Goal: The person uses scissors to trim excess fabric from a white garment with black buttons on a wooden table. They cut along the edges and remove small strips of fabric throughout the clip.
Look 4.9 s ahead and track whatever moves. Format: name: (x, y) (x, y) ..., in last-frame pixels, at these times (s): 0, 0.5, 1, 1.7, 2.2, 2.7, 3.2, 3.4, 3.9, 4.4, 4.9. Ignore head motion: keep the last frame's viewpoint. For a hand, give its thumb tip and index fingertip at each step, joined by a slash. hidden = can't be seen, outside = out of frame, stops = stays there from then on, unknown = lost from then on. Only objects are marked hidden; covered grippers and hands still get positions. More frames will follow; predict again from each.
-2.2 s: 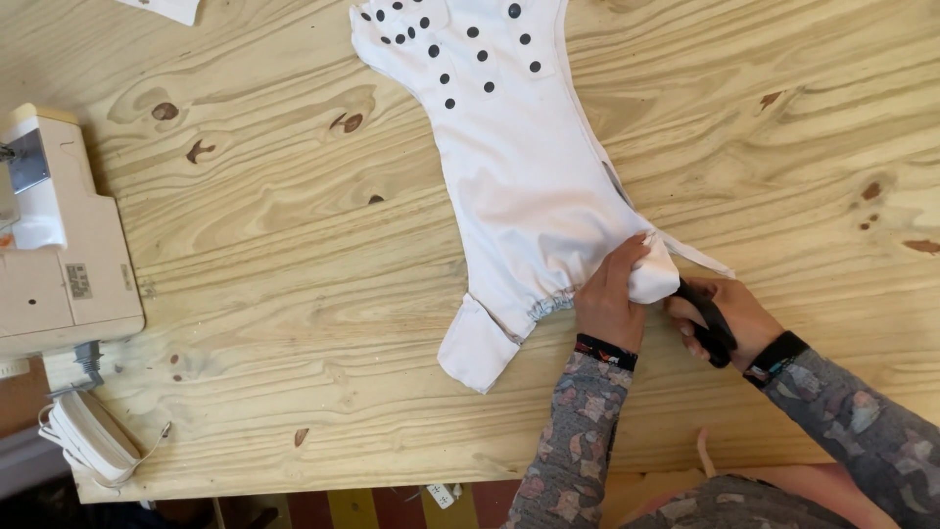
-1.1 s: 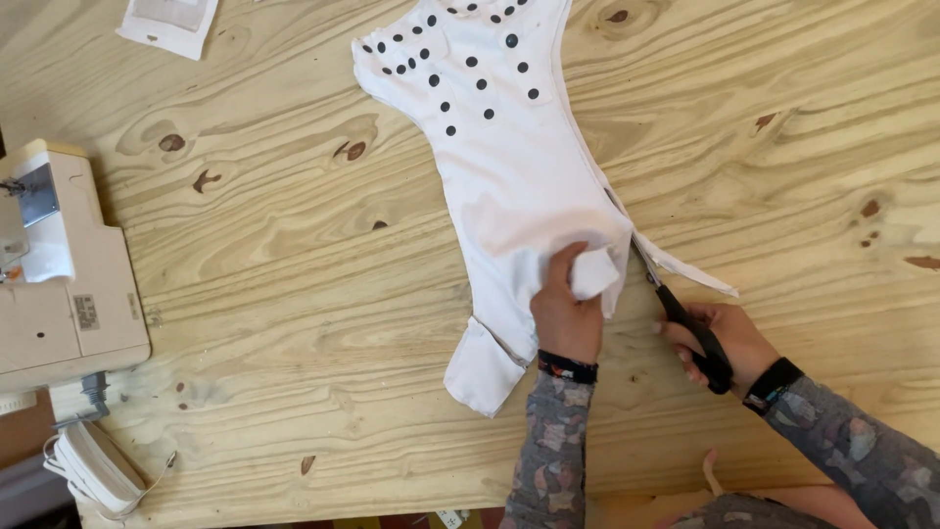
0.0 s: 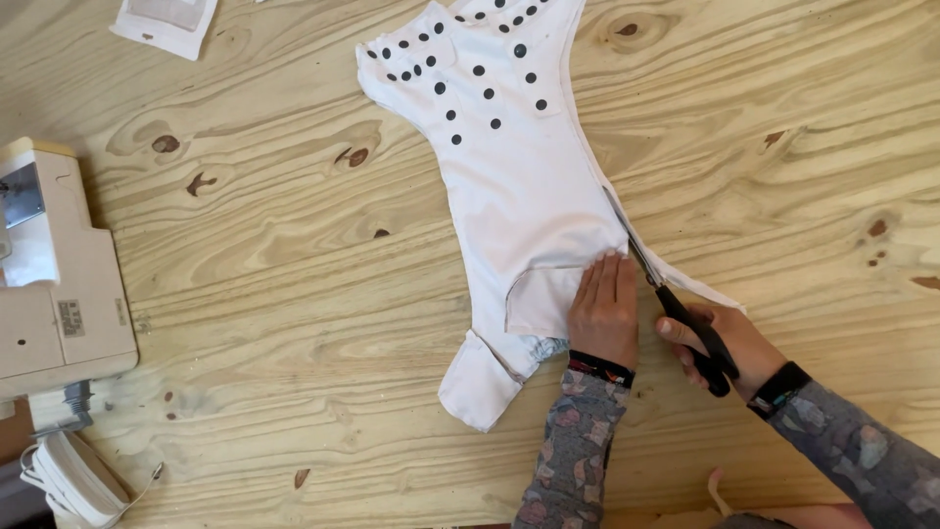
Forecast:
black-handled scissors: (665, 297) (655, 282) (655, 280) (662, 281) (671, 298) (644, 261) (638, 253) (637, 255) (641, 258) (634, 245) (627, 240)
left hand: (625, 280)/(628, 258) (630, 280)/(631, 272) (630, 282)/(633, 274) (633, 273)/(628, 264) (625, 278)/(627, 268) (635, 274)/(630, 277) (625, 281)/(621, 274) (622, 284)/(621, 277) (616, 285)/(622, 298) stops
right hand: (654, 323)/(680, 341) (641, 309)/(644, 315) (643, 309)/(640, 306) (655, 298)/(658, 322) (674, 315)/(663, 337) (632, 277)/(651, 307) (624, 270)/(642, 297) (622, 272)/(642, 301) (628, 275)/(649, 307) (624, 253)/(645, 293) (609, 255)/(635, 293)

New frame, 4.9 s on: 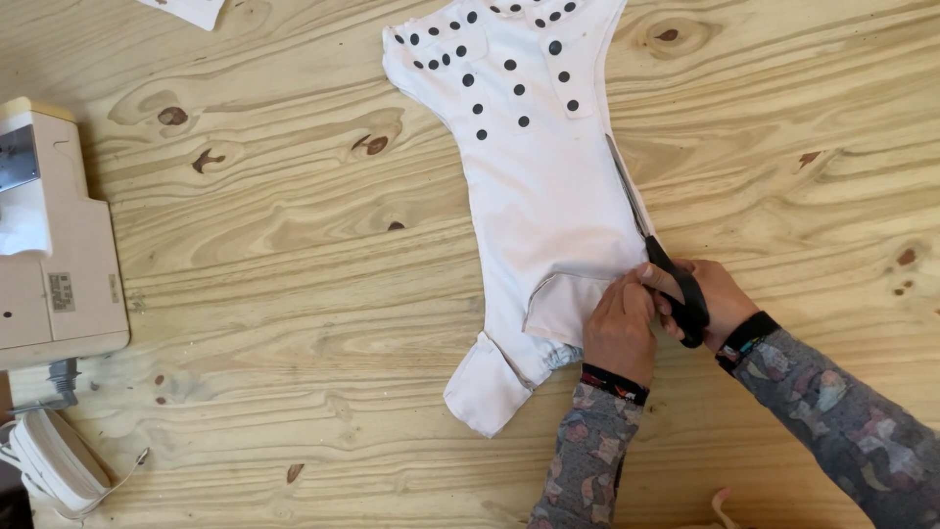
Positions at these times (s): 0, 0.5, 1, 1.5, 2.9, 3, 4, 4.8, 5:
white garment with black snaps: (545, 203) (545, 202) (547, 199) (539, 195) (531, 190) (529, 188) (510, 182) stops
black-handled scissors: (652, 245) (652, 246) (655, 244) (708, 284) (669, 336) (665, 344) (634, 273) stops
left hand: (643, 287)/(644, 309) (644, 287)/(645, 314) (651, 283)/(649, 310) (597, 349)/(599, 320) (593, 332)/(579, 305) (566, 312)/(573, 309) (546, 307)/(550, 315) (557, 307)/(557, 317) (560, 307)/(556, 319)
right hand: (632, 259)/(656, 300) (630, 263)/(655, 300) (636, 267)/(653, 292) (695, 300)/(699, 323) (649, 366)/(640, 354) (643, 374)/(642, 376) (618, 304)/(619, 314) (612, 289)/(622, 306) (610, 288)/(617, 305)

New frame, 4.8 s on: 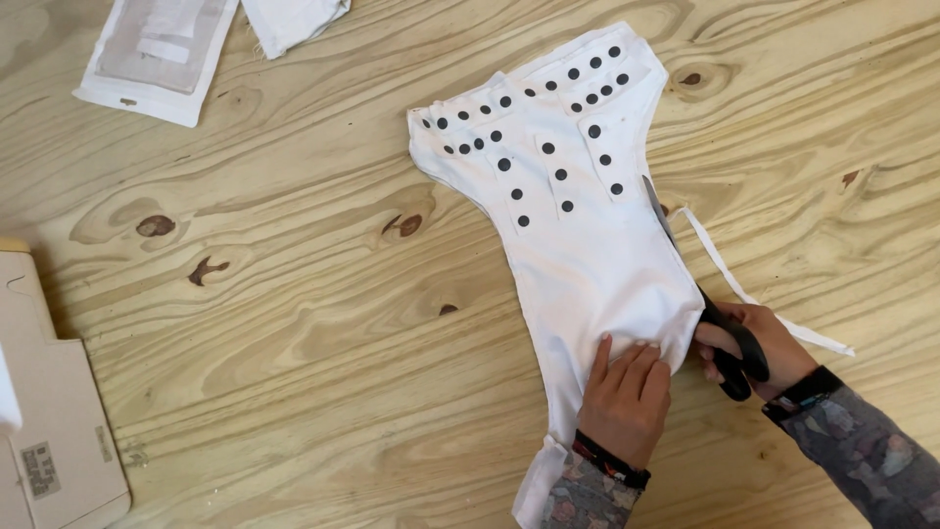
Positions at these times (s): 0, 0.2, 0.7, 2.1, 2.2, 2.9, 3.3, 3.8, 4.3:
black-handled scissors: (709, 307) (708, 306) (706, 309) (690, 286) (690, 285) (691, 284) (697, 307) (683, 270) (668, 246)
right hand: (689, 328)/(702, 343) (687, 328)/(697, 344) (681, 329)/(692, 344) (676, 309)/(692, 331) (677, 309)/(687, 326) (673, 311)/(684, 329) (690, 325)/(690, 347) (672, 270)/(682, 333) (655, 259)/(655, 288)

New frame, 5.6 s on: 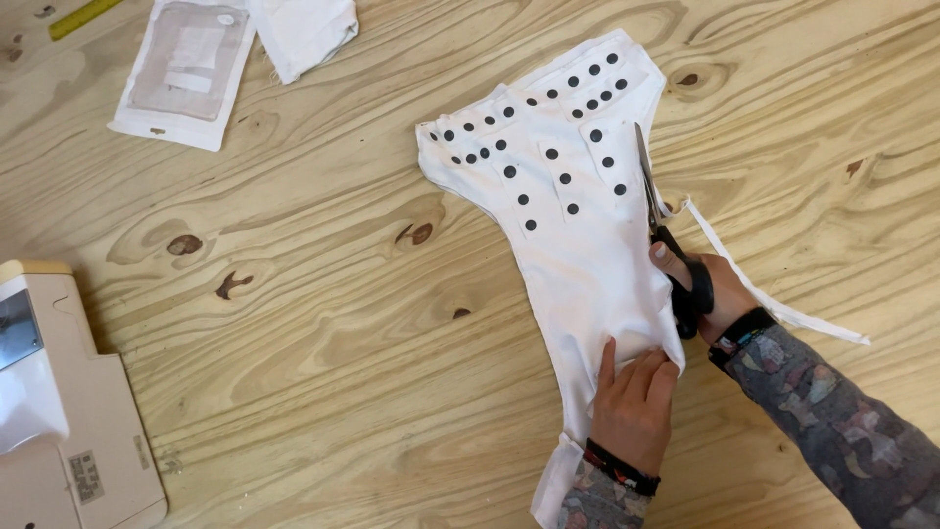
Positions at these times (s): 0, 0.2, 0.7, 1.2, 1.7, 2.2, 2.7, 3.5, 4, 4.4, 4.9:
white garment with black snaps: (583, 244) (584, 244) (584, 242) (599, 246) (627, 276) (625, 273) (610, 289) (549, 329) (546, 321) (526, 310) (527, 312)
black-handled scissors: (662, 238) (662, 238) (663, 238) (695, 282) (740, 367) (862, 309) (811, 276) (803, 336) (710, 365) (645, 334) (637, 334)
thin white fabric strip: (764, 298) (764, 298) (764, 298) (764, 298) (764, 298) (764, 298) (751, 275) (722, 256) stops
left hand: (665, 369)/(672, 375) (664, 369)/(673, 375) (665, 368)/(672, 374) (670, 386)/(678, 364) (700, 426)/(719, 409) (501, 208)/(474, 182) (459, 285)/(442, 269) (672, 485)/(661, 422) (598, 523)/(623, 452) (585, 528)/(617, 469) (602, 522)/(636, 463)
right hand: (651, 245)/(684, 283) (647, 248)/(682, 283) (651, 245)/(673, 284) (688, 298)/(712, 346) (711, 374)/(736, 410) (821, 345)/(862, 326) (792, 314)/(831, 280) (799, 385)/(795, 346) (714, 405)/(719, 411) (647, 370)/(667, 380) (616, 345)/(638, 365)

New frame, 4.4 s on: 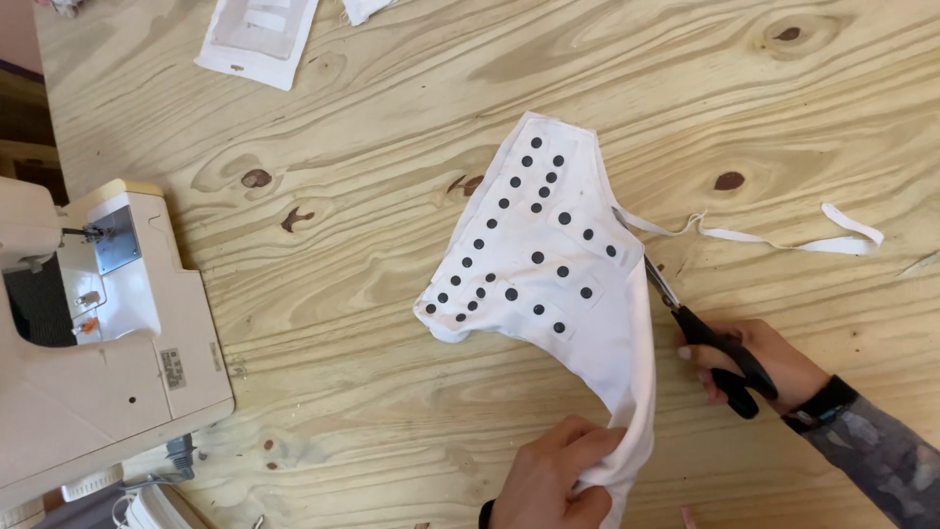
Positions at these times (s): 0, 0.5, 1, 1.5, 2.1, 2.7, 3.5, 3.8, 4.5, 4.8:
black-handled scissors: (684, 317) (675, 317) (692, 337) (694, 341) (689, 329) (614, 197) (613, 193) stops
left hand: (591, 490)/(631, 443) (609, 488)/(652, 440) (628, 488)/(671, 438) (630, 489)/(675, 440) (630, 493)/(672, 444) (631, 493)/(673, 446) (628, 496)/(672, 449) (628, 496)/(671, 451) (625, 493)/(676, 447) (631, 497)/(677, 446)
right hand: (680, 354)/(700, 366) (651, 325)/(672, 348) (657, 333)/(643, 333) (651, 340)/(639, 335) (648, 322)/(633, 316) (650, 321)/(663, 337) (649, 322)/(657, 336) (642, 310)/(648, 323) (650, 316)/(665, 325) (652, 316)/(665, 326)

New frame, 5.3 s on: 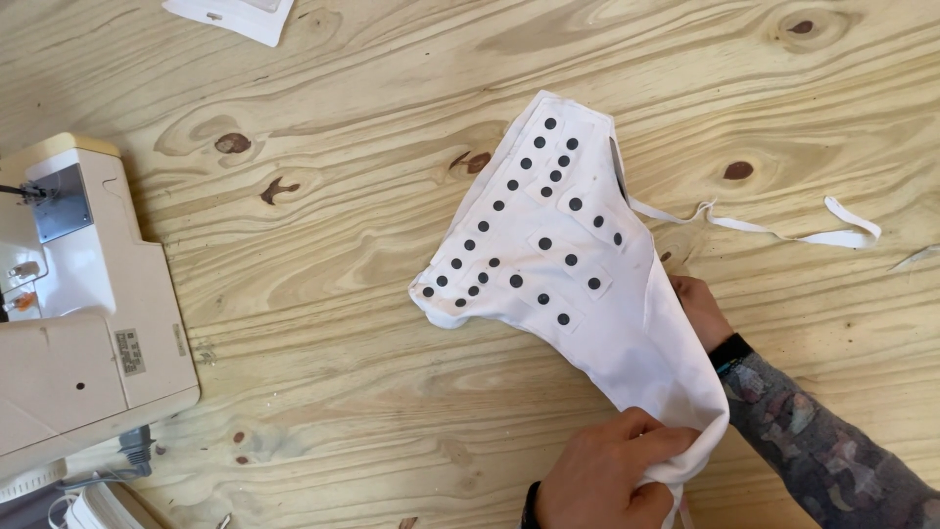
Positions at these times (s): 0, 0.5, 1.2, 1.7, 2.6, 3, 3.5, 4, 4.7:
black-handled scissors: (618, 172) (619, 171) (619, 165) (622, 164) (620, 162) (623, 188) (626, 200) (622, 192) (632, 215)
right hand: (670, 322)/(680, 331) (665, 336)/(673, 345) (659, 342)/(666, 353) (656, 343)/(660, 354) (648, 334)/(649, 346) (647, 330)/(648, 341) (648, 326)/(647, 338) (641, 261)/(638, 275) (630, 254)/(633, 268)

